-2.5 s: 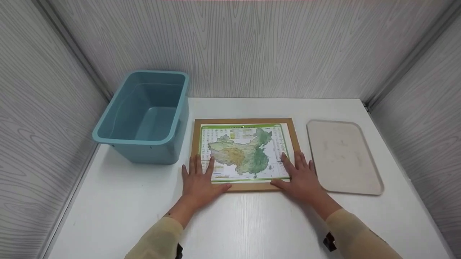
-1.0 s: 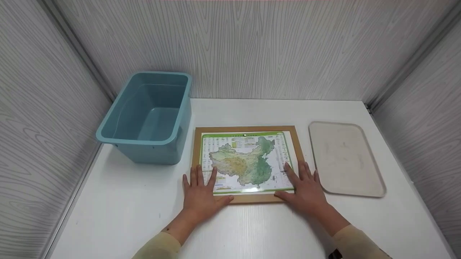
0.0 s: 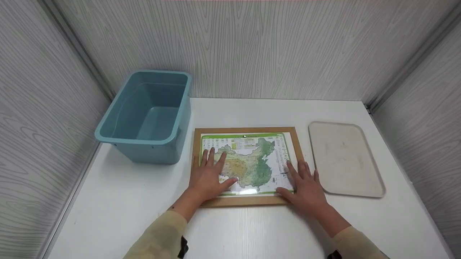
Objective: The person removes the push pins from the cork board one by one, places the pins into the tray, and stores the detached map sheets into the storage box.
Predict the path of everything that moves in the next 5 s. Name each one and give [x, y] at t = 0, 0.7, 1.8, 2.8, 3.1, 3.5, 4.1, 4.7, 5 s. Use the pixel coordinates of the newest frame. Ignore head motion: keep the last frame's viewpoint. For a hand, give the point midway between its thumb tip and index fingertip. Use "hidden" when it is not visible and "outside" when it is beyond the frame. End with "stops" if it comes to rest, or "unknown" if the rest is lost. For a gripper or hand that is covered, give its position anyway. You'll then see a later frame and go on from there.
right hand: [279, 172] [275, 162] [256, 143] [242, 131] stops

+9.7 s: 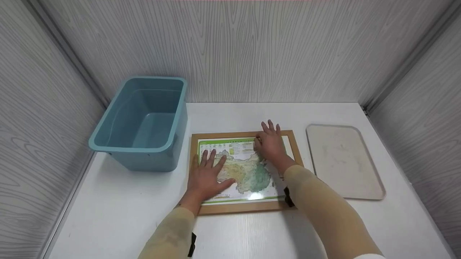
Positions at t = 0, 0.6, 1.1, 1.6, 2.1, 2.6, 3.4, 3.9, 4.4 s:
right hand: [254, 134] [269, 133] [285, 132] [299, 133] [313, 135] [320, 139] [323, 143] [316, 135] [291, 137]

